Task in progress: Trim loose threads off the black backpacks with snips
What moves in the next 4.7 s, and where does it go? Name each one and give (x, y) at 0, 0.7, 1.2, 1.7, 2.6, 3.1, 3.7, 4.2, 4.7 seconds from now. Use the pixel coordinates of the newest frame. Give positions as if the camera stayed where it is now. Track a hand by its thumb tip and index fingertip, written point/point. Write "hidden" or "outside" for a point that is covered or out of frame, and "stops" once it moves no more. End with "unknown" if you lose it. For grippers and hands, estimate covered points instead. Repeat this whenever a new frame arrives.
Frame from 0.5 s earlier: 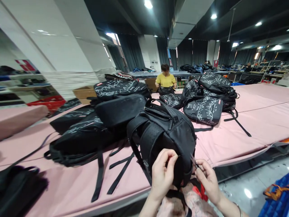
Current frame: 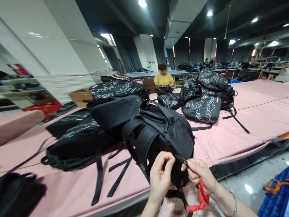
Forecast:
black backpack with white print: (160, 143) (160, 145) (160, 144) (161, 150) (154, 153) (144, 165) (150, 168) (174, 152) (191, 147)
thread snips with red ribbon: (183, 161) (184, 161) (197, 154) (193, 143) (195, 127) (170, 151) (170, 154) (206, 126) (223, 113)
left hand: (173, 159)/(173, 163) (173, 160)/(173, 165) (164, 168)/(163, 157) (153, 157)/(143, 142) unknown
right hand: (188, 162)/(184, 171) (189, 161)/(185, 170) (199, 153)/(191, 156) (187, 143)/(190, 131) (186, 126)/(189, 122) (155, 165)/(164, 162) (156, 175)/(157, 170) (198, 114)/(198, 120) (218, 110)/(215, 112)

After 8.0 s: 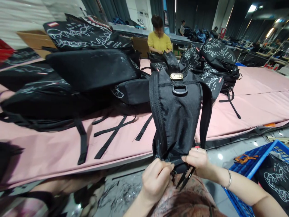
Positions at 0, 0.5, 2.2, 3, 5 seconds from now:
black backpack with white print: (177, 121) (180, 115) (170, 127) (170, 126) (165, 113)
thread snips with red ribbon: (186, 177) hidden hidden (181, 160) (170, 171)
left hand: (170, 166)/(173, 169) (162, 145)/(163, 137) (177, 141)/(179, 143) (169, 129)/(149, 112) unknown

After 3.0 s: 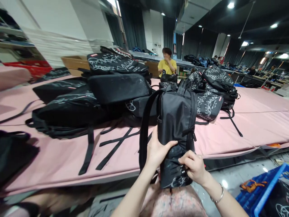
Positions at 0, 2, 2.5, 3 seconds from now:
black backpack with white print: (176, 137) (173, 125) (169, 158) (168, 156)
thread snips with red ribbon: (184, 170) (175, 178) (215, 159) hidden
right hand: (187, 163)/(178, 164) (175, 169)/(165, 169) (210, 158)/(208, 156) unknown

